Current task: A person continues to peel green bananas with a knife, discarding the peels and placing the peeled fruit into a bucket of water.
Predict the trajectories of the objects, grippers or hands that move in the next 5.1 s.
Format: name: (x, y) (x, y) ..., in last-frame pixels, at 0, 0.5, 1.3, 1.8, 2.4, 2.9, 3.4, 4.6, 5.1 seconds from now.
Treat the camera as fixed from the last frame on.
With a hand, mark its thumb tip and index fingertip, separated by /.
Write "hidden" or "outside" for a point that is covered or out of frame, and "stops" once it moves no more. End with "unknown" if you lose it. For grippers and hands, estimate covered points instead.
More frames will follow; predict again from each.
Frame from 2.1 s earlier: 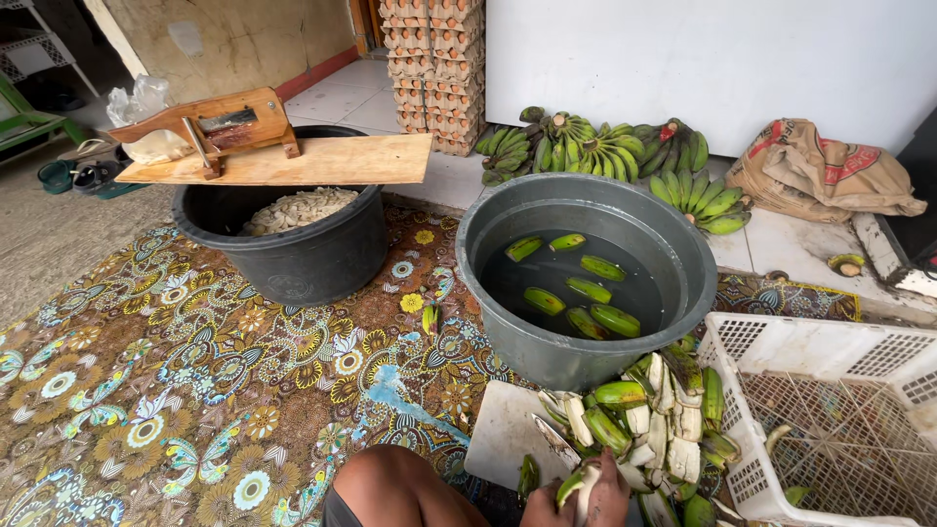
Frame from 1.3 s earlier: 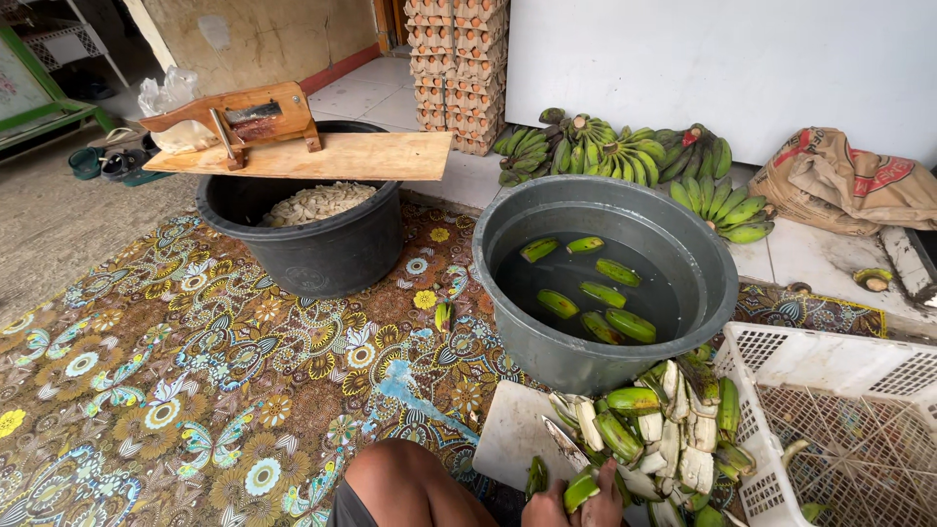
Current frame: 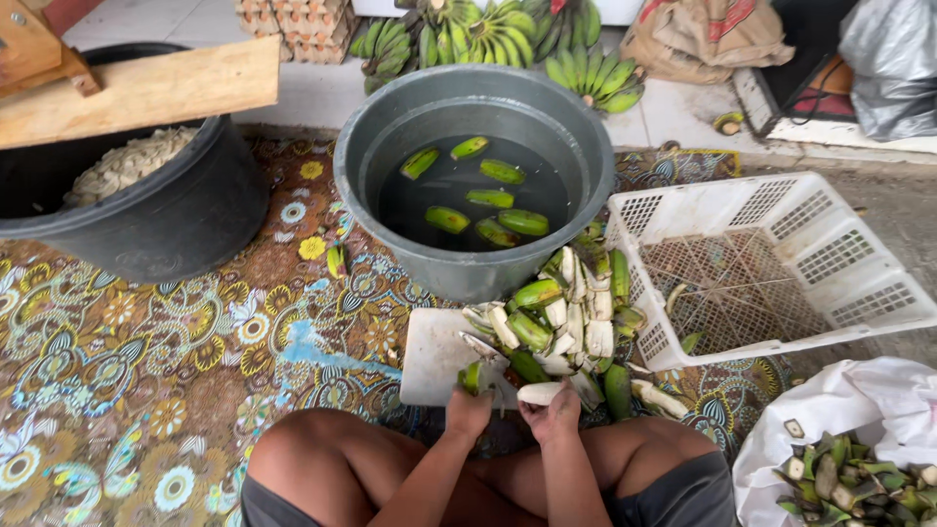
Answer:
peeled banana: (540, 392) (521, 377) (210, 236) hidden hidden hidden hidden hidden hidden
green banana peel: (471, 378) (556, 326) stops
green banana with trimmed ends: hidden hidden hidden hidden hidden hidden hidden (456, 176) (416, 291)
left hand: (493, 401)/(479, 400) (504, 359)/(502, 358) (233, 264)/(224, 250) (249, 215)/(259, 214) (444, 250)/(434, 269) (452, 266)/(447, 268) (459, 265)/(448, 260) (476, 195)/(452, 177) (443, 274)/(428, 281)
right hand: (567, 385)/(551, 392) (538, 378)/(534, 374) unknown

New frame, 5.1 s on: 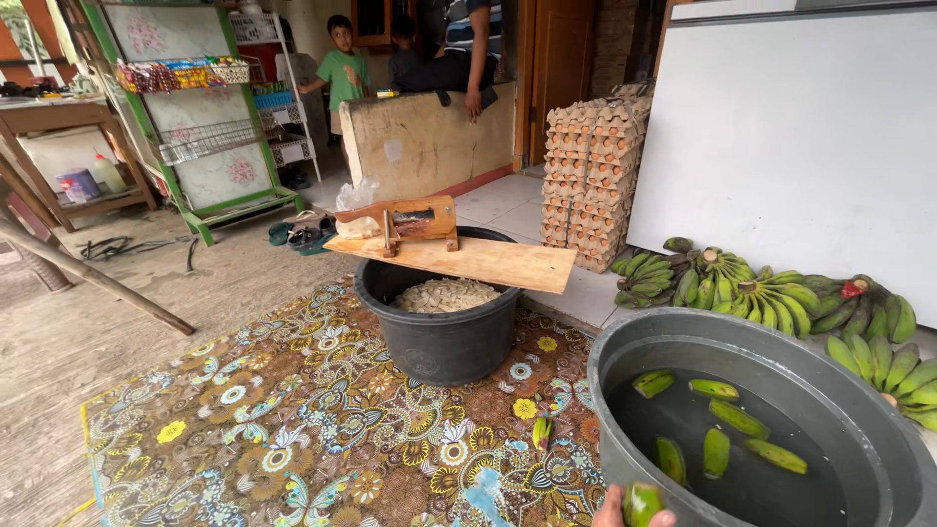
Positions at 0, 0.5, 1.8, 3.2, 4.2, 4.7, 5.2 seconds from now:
green banana with trimmed ends: (641, 505) hidden outside outside outside outside outside
left hand: (679, 504)/(655, 502) outside outside outside outside outside outside

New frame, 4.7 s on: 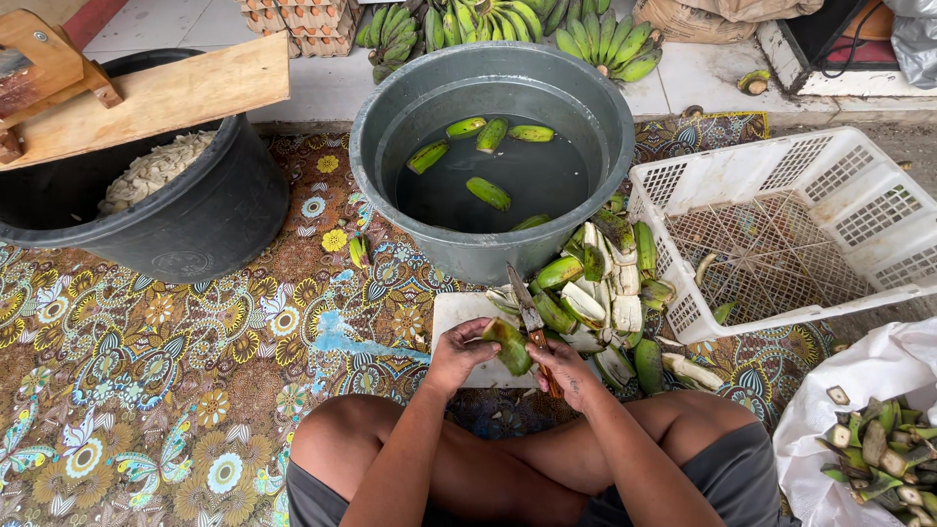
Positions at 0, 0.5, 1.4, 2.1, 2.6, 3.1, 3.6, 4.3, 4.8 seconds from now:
green banana with trimmed ends: (508, 346) (502, 346) (503, 343) (498, 346) (502, 340) (514, 340) (529, 334) (514, 345) (511, 347)
left hand: (502, 354)/(494, 333) (499, 345)/(487, 338) (503, 345)/(489, 333) (489, 354)/(493, 326) (498, 341)/(488, 329) (516, 363)/(513, 331) (522, 355)/(520, 329) (511, 352)/(506, 331) (504, 350)/(501, 326)
right hand: (528, 356)/(526, 356) (525, 355)/(523, 359) (517, 363)/(522, 353) (518, 365)/(521, 364) (516, 359)/(522, 353) (533, 337)/(528, 341) (541, 342)/(533, 348) (527, 350)/(530, 347) (530, 349)/(530, 342)

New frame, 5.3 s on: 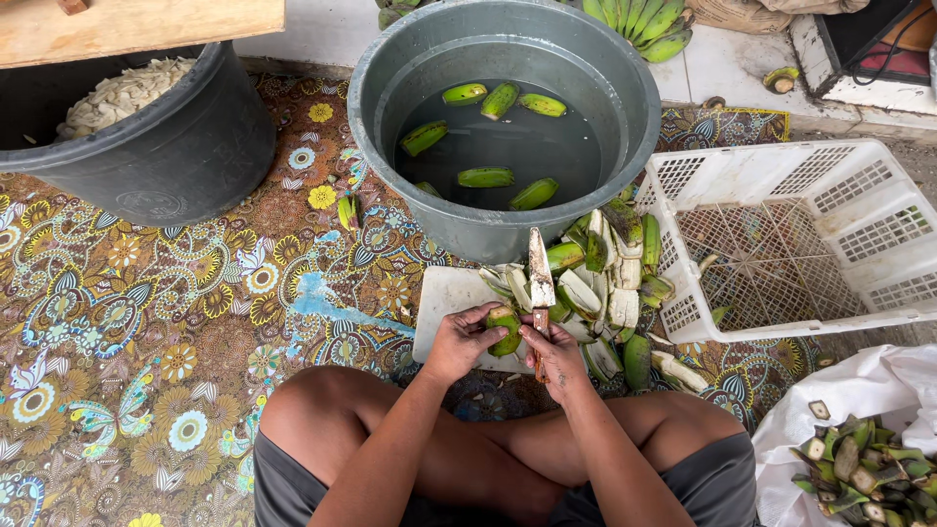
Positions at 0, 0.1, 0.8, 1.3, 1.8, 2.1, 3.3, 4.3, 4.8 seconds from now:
left hand: (509, 338)/(502, 315) (509, 337)/(501, 314) (500, 332)/(494, 312) (506, 343)/(502, 319) (505, 353)/(502, 321) (507, 350)/(502, 323) (493, 325)/(476, 302) (502, 338)/(499, 310) (504, 331)/(496, 309)
right hand: (523, 337)/(524, 328) (523, 337)/(524, 328) (517, 340)/(521, 329) (516, 340)/(520, 331) (523, 330)/(530, 328) (523, 333)/(531, 320) (503, 349)/(510, 330) (514, 345)/(515, 330) (515, 343)/(519, 330)

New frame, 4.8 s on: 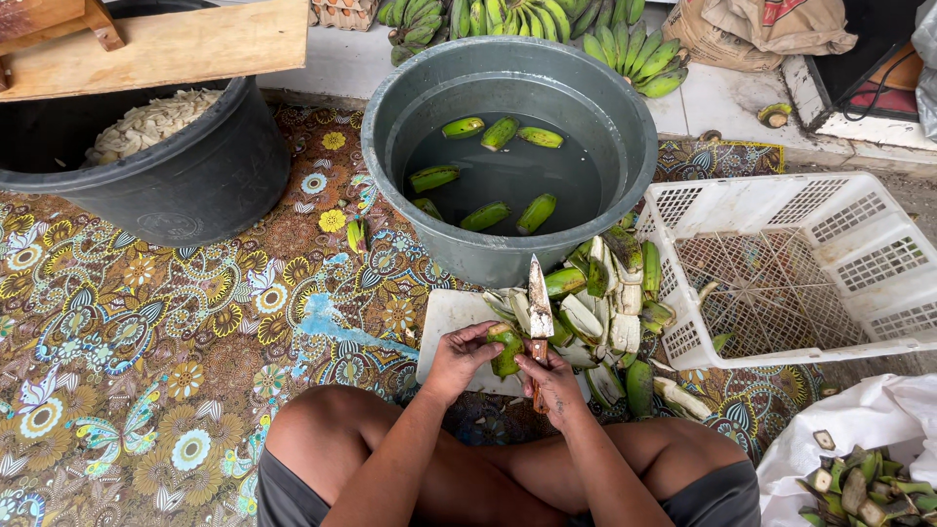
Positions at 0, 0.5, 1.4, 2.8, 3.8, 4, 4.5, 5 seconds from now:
green banana with trimmed ends: (505, 348) (502, 349) (470, 338) (449, 336) stops
knife with wooden handle: (540, 321) (540, 321) (514, 360) (493, 368) stops
left hand: (507, 353)/(500, 332) (500, 351)/(495, 332) (468, 352)/(468, 337) (445, 347)/(441, 328) (445, 348)/(443, 334) stops
right hand: (518, 366)/(522, 353) (520, 365)/(523, 353) (528, 389)/(535, 373) (508, 393)/(505, 396) (506, 387)/(505, 386) stops

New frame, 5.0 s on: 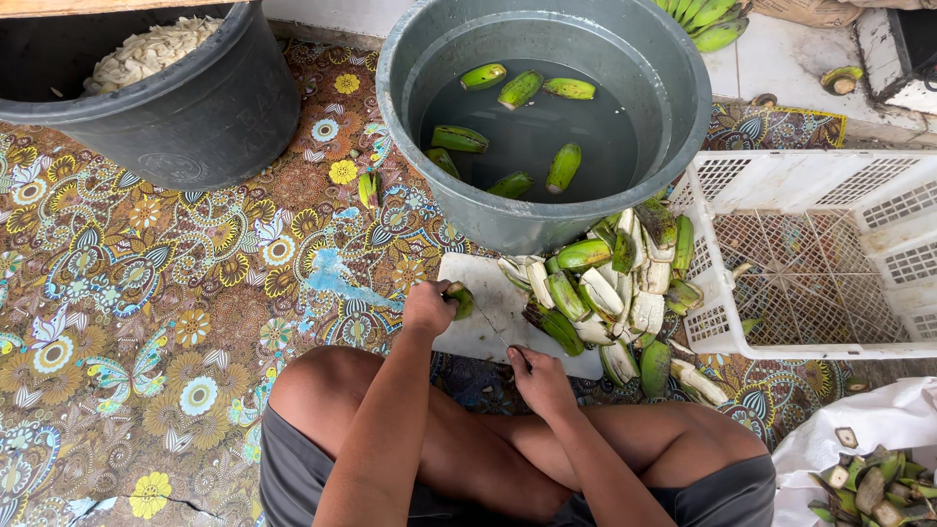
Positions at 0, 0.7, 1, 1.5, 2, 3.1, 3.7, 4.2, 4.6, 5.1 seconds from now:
knife with wooden handle: (501, 335) (488, 353) (510, 336) (500, 334) (502, 338) (496, 342) (501, 335) (502, 338) stops
right hand: (515, 357)/(514, 357) (514, 374)/(511, 391) (528, 360)/(521, 371) (518, 355)/(515, 357) (519, 355)/(514, 364) (515, 366)/(511, 383) (515, 358)/(514, 357) (517, 357)/(514, 361) (518, 360)/(511, 377) (519, 365)/(511, 381)

